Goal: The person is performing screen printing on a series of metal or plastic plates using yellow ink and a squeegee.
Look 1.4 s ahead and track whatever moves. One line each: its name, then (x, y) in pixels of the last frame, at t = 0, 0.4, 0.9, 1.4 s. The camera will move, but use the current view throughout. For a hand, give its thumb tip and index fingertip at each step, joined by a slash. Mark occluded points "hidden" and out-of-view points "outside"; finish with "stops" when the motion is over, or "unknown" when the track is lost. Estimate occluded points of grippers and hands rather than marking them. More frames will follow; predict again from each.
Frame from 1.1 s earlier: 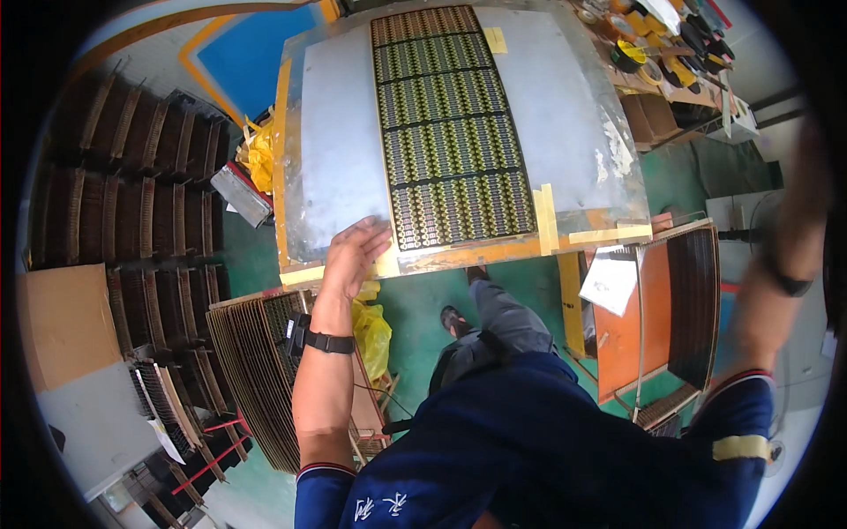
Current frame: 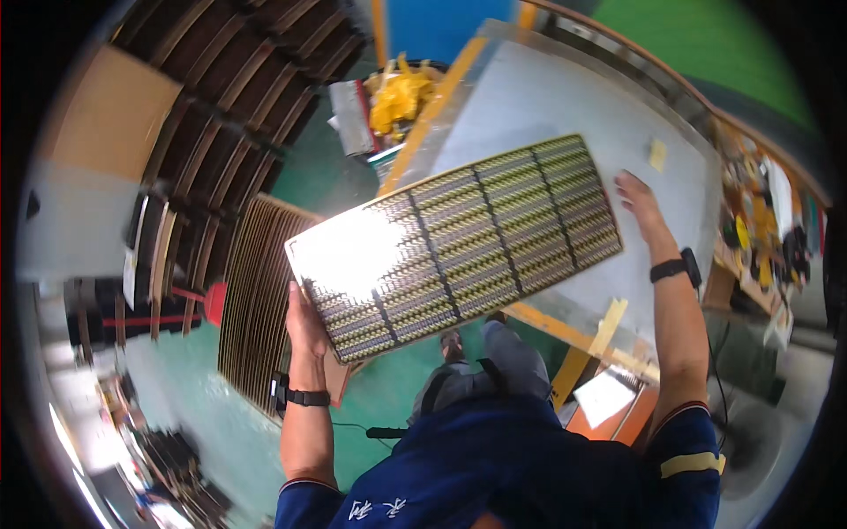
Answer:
black and yellow patterned printed panel: (466, 242) (361, 299) (253, 394) (244, 400)
left hand: (292, 285)/(317, 272) (232, 384)/(251, 360) (213, 482)/(212, 448) (212, 494)/(209, 457)
right hand: (617, 175)/(611, 175) (579, 133)/(534, 146) (492, 114)/(427, 133) (479, 86)/(410, 116)

